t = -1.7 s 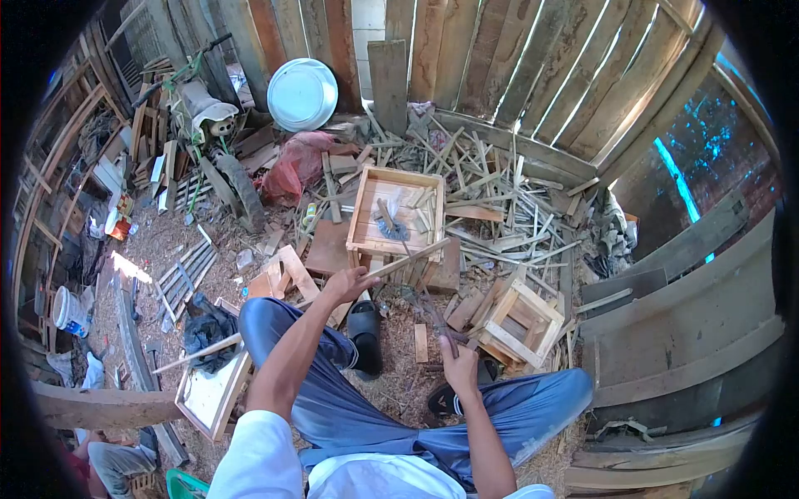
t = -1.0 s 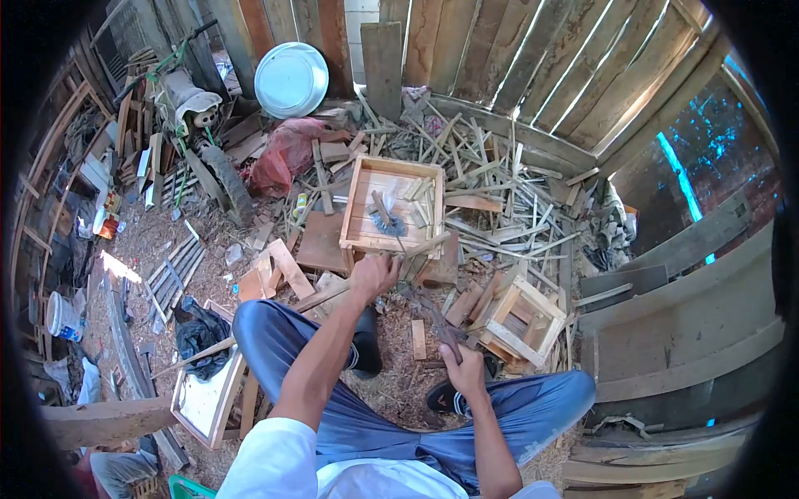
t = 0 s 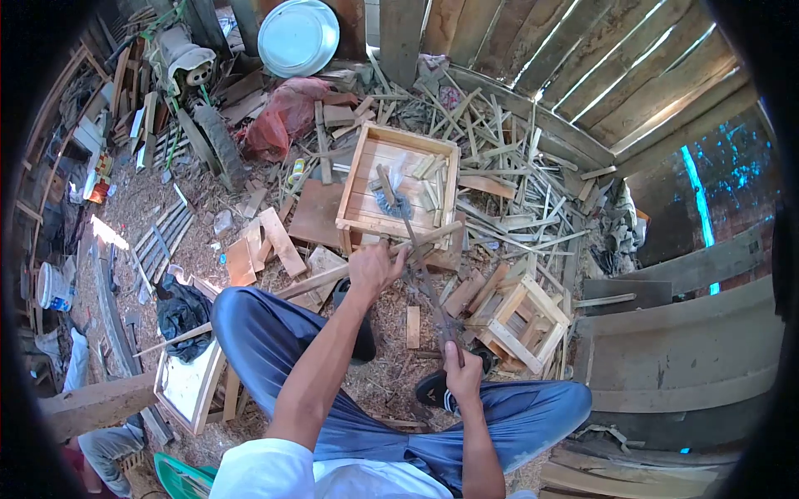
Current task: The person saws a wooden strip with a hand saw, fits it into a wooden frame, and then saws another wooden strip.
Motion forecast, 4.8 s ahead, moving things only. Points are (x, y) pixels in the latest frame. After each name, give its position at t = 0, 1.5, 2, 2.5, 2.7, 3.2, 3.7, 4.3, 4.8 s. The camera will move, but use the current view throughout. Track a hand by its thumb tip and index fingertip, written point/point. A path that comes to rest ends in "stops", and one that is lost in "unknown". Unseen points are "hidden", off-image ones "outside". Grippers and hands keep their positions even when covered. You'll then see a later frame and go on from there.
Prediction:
hand saw: (427, 277) (418, 270) (415, 261) (416, 274) (424, 295) (416, 263) (421, 259) (421, 287) (422, 289)
right hand: (448, 342)/(449, 361) (433, 311)/(437, 324) (429, 309)/(434, 323) (429, 320)/(433, 331) (438, 346)/(440, 351) (432, 314)/(434, 324) (437, 307)/(440, 319) (436, 344)/(437, 352) (436, 342)/(437, 350)

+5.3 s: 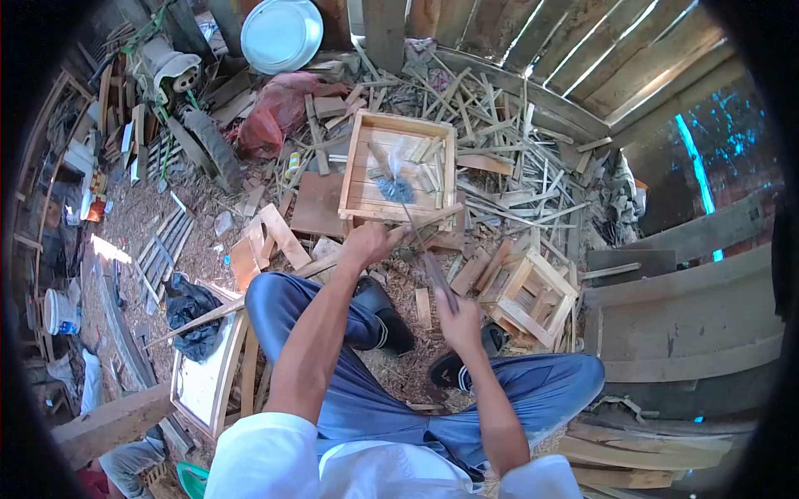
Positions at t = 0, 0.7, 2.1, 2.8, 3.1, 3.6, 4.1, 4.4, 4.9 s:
hand saw: (423, 248) (437, 278) (454, 287) (422, 242) (422, 247) (420, 247) (420, 245) (414, 236) (416, 237)
right hand: (438, 292)/(444, 305) (453, 329)/(460, 348) (472, 345)/(474, 358) (442, 288)/(446, 301) (439, 291)/(444, 305) (434, 289)/(440, 303) (439, 297)/(443, 305) (435, 291)/(438, 301) (435, 285)/(440, 298)

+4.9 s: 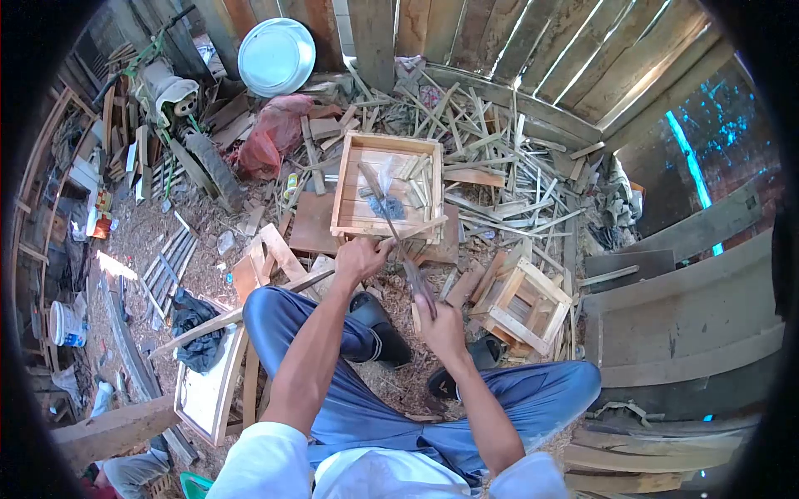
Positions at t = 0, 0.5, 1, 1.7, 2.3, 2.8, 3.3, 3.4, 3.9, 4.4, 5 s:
hand saw: (402, 251) (411, 268) (413, 283) (406, 255) (405, 246) (408, 252) (407, 254) (408, 254) (413, 270) (424, 291) (407, 258)
right hand: (421, 295)/(428, 309) (433, 314)/(439, 323) (438, 333)/(443, 347) (423, 294)/(426, 308) (426, 289)/(430, 301) (429, 293)/(434, 311) (426, 294)/(428, 304) (425, 295)/(429, 305) (430, 310)/(436, 326) (437, 330)/(440, 342) (423, 295)/(428, 314)

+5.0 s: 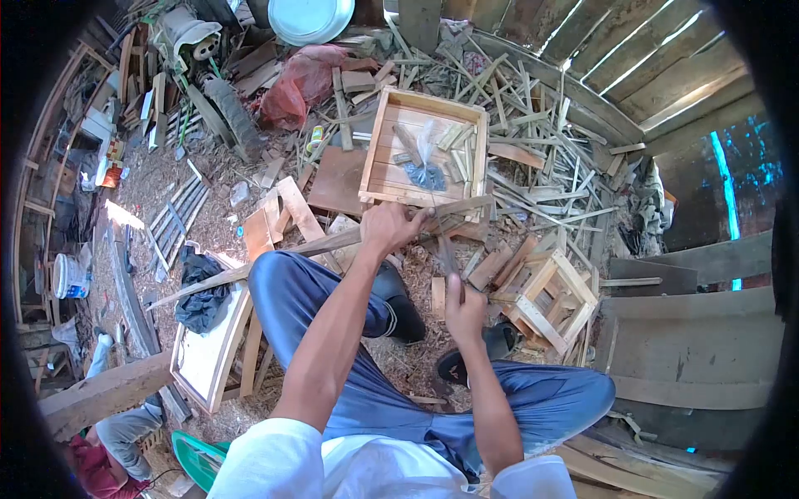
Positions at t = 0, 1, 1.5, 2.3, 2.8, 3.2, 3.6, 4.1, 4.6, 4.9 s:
hand saw: (442, 233) (441, 223) (440, 217) (456, 273) (451, 261) (458, 275) (459, 284) (447, 251) (440, 227) (445, 240)
right hand: (455, 278)/(456, 298) (453, 257)/(447, 264) (454, 258)/(451, 275) (471, 325)/(468, 340) (468, 322)/(468, 334) (476, 340)/(471, 347) (473, 326)/(470, 338) (462, 295)/(459, 307) (456, 271)/(454, 288) (463, 283)/(462, 300)

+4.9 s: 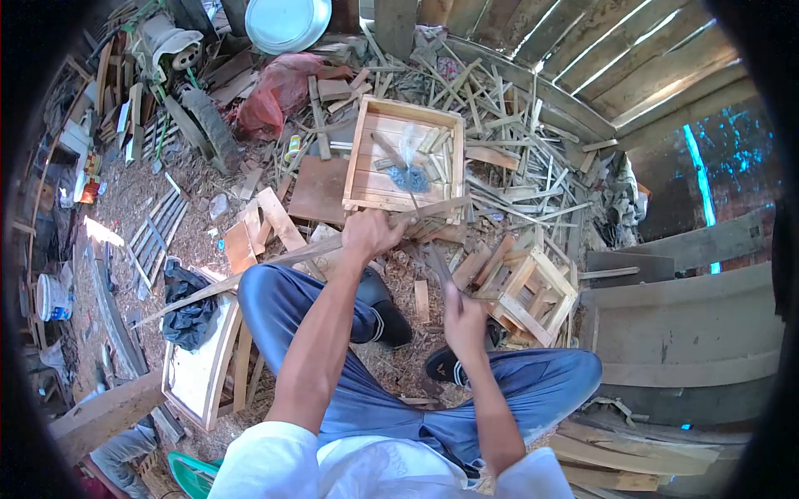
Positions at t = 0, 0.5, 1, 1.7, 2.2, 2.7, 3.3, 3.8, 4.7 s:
hand saw: (429, 245) (427, 239) (442, 277) (441, 275) (433, 251) (430, 234) (431, 244) (444, 272) (454, 279)
right hand: (450, 284)/(449, 301) (446, 280)/(443, 293) (463, 319)/(459, 325) (458, 315)/(455, 316) (452, 295)/(452, 310) (454, 282)/(453, 298) (450, 284)/(451, 302) (470, 321)/(466, 328) (474, 311)/(478, 342)

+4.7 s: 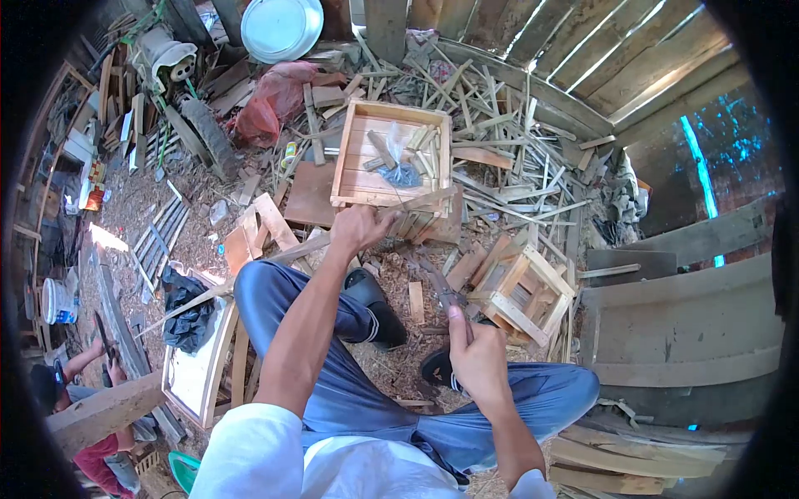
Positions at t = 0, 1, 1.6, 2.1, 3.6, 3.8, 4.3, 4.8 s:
long thin wooden strip: (301, 251) (301, 246) (294, 251) (292, 252) stops
hand saw: (433, 274) (407, 220) (421, 256) (412, 225) (421, 246) (422, 241) (410, 227) (416, 230)
right hand: (452, 306)/(460, 339) (419, 246)/(427, 274) (445, 293)/(448, 313) (440, 267)/(442, 290) (437, 286)/(436, 296) (441, 284)/(442, 298) (434, 274)/(442, 299) (445, 286)/(444, 307)

